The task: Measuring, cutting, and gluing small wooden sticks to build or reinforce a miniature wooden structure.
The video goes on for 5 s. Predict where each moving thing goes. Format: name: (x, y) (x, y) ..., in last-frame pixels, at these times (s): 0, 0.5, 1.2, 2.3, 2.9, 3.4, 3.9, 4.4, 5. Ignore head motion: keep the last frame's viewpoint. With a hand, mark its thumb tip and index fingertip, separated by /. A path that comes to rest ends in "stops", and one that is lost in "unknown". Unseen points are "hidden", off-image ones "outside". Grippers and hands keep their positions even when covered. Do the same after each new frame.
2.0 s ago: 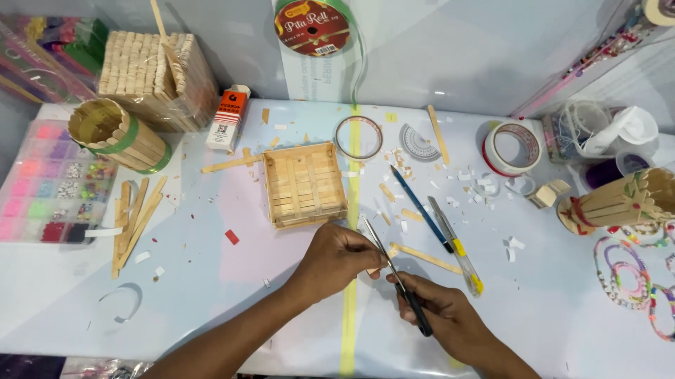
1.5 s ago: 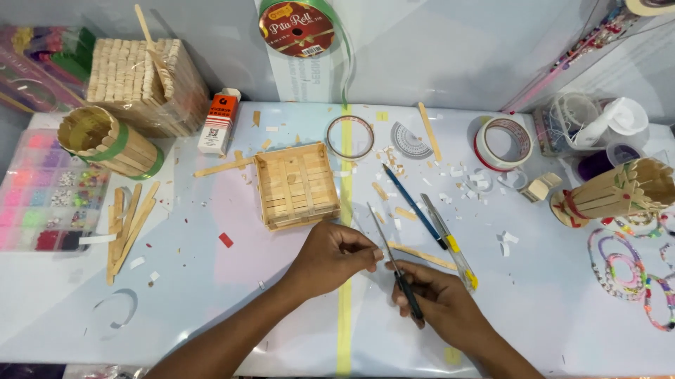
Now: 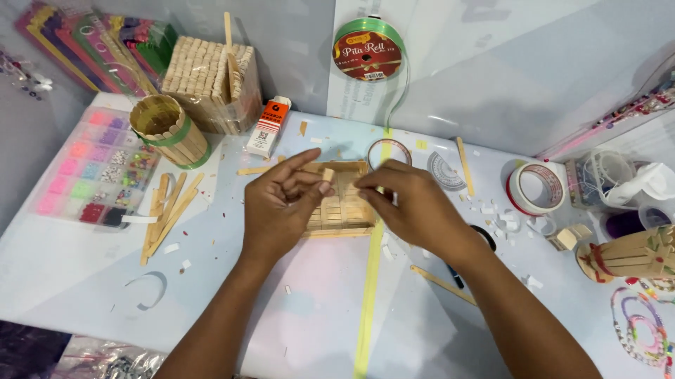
small square wooden piece: (328, 175) (312, 164) (313, 165) (370, 295) stops
left hand: (324, 186)/(318, 149) (309, 176)/(300, 145) (313, 174)/(309, 162) (351, 221)/(360, 215) (337, 236)/(354, 201) stops
right hand: (367, 190)/(354, 186) (336, 191)/(331, 186) (333, 192)/(335, 190) (373, 218)/(364, 216) (364, 220)/(357, 219) (360, 225)/(352, 226) (362, 228)/(353, 226) (357, 227)/(351, 225) (360, 222)/(355, 222)

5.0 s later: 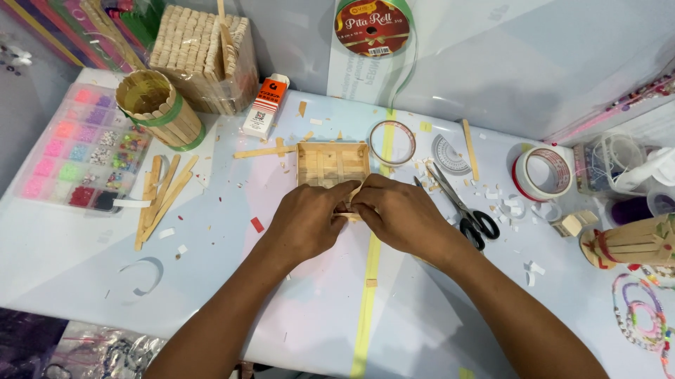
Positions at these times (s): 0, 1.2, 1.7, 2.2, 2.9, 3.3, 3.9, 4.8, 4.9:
black-handled scissors: (465, 210) (465, 210) (465, 210) (465, 210) (465, 210) (465, 210) (467, 210) (456, 245) (445, 243)
small trimmed wooden piece: hidden hidden hidden hidden (365, 184) (368, 193) (365, 195) (370, 202) (371, 203)
left hand: (338, 221)/(355, 184) (340, 223)/(355, 185) (340, 222)/(356, 185) (340, 224)/(356, 186) (346, 212)/(352, 163) (362, 200)/(368, 192) (359, 200)/(360, 195) (366, 205)/(366, 205) (368, 207)/(367, 206)
right hand: (362, 209)/(357, 209) (361, 209)/(354, 207) (362, 215)/(355, 212) (362, 213)/(354, 212) (372, 186)/(366, 182) (378, 191)/(372, 191) (477, 234)/(472, 207) (460, 259)/(448, 227) (439, 275)/(434, 239)

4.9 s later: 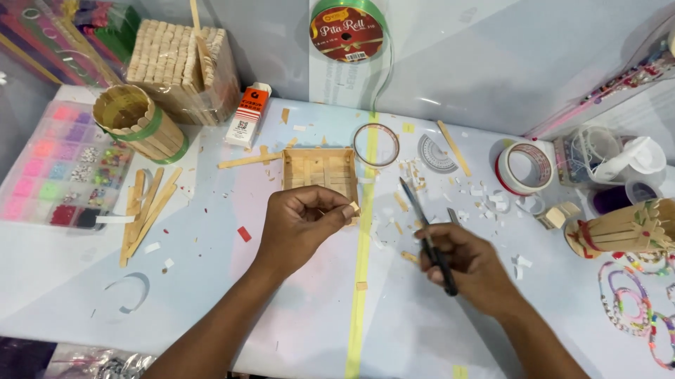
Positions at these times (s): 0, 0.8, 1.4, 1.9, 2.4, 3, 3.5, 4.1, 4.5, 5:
black-handled scissors: (430, 242) (386, 253) (385, 250) (385, 249) (388, 247) (463, 209) (461, 212) (465, 217) stops
small trimmed wooden piece: (354, 206) (363, 219) (364, 219) (364, 220) (352, 203) (337, 183) (348, 194) (350, 200) hidden hidden
left hand: (351, 211)/(350, 210) (362, 222)/(363, 223) (364, 221)/(365, 222) (363, 223)/(363, 223) (365, 223)/(364, 224) (333, 192)/(333, 179) (343, 199)/(346, 193) (344, 208)/(347, 199) (326, 229)/(341, 192) (323, 230)/(337, 194)
right hand: (426, 274)/(419, 238) (386, 284)/(371, 247) (385, 281)/(372, 243) (385, 282)/(374, 243) (385, 280)/(375, 244) (472, 236)/(470, 209) (471, 214)/(465, 214) (363, 203)/(356, 203) (348, 207)/(345, 208) (348, 216)/(341, 219)

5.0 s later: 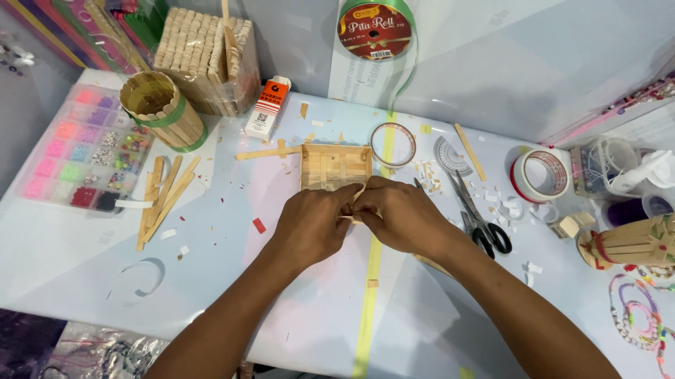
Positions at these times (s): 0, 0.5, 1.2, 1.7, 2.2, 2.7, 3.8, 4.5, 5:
right hand: (365, 214)/(357, 215) (365, 221)/(360, 218) (364, 220)/(358, 218) (364, 222)/(359, 215) (387, 205)/(378, 198) (383, 196)/(376, 193) (362, 218)/(361, 217) stops

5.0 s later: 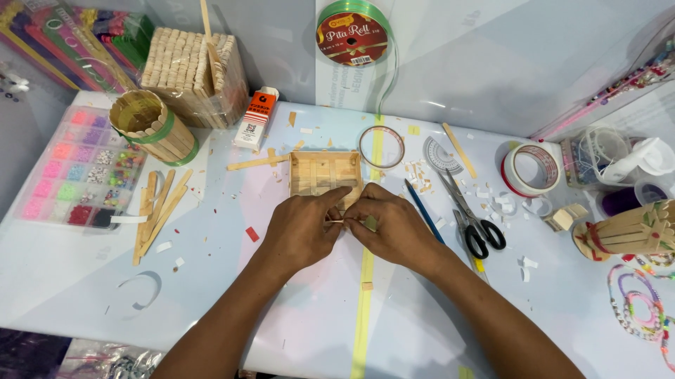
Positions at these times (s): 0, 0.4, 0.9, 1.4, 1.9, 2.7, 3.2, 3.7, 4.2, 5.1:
small trimmed wooden piece: hidden hidden hidden hidden hidden hidden hidden (392, 189) (387, 233) (403, 229)
long popsicle stick: (257, 162) (257, 162) (257, 162) (257, 162) (257, 162) (257, 162) (257, 162) (257, 162) (257, 162) (254, 180)
left hand: (333, 228)/(346, 191) (332, 228)/(345, 191) (333, 227)/(345, 191) (332, 228)/(346, 190) (333, 229)/(345, 192) (332, 230)/(348, 194) (331, 229)/(347, 193) (340, 227)/(356, 182) (390, 241)/(394, 212) (244, 188)/(250, 186)
right hand: (350, 222)/(348, 220) (351, 223)/(349, 221) (350, 222)/(346, 220) (350, 224)/(345, 221) (352, 225)/(347, 222) (351, 224)/(344, 221) (353, 215)/(344, 216) (402, 182)/(395, 183) (394, 233)/(388, 233) (412, 226)/(405, 226)

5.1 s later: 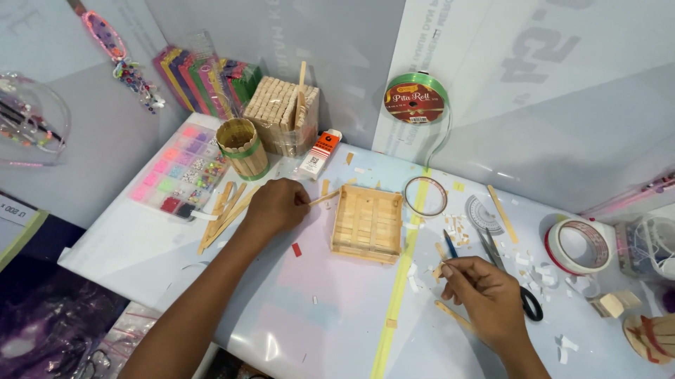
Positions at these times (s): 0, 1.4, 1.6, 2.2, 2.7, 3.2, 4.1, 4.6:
long popsicle stick: (314, 201) (304, 219) stops
short wooden stick offcut: (325, 188) (330, 187) (331, 192) (323, 169) (320, 174) (328, 189) stops
plain wooden craft stick: (228, 208) (228, 208) (228, 208) (228, 208) (228, 208) (228, 208) (254, 188) (270, 175)
left hand: (302, 207)/(307, 207) (323, 190)/(325, 182) (332, 198)/(330, 195) (323, 175)/(323, 173) (319, 177)/(318, 174) (323, 186)/(324, 178) (252, 197)/(253, 196) (268, 178)/(266, 178)

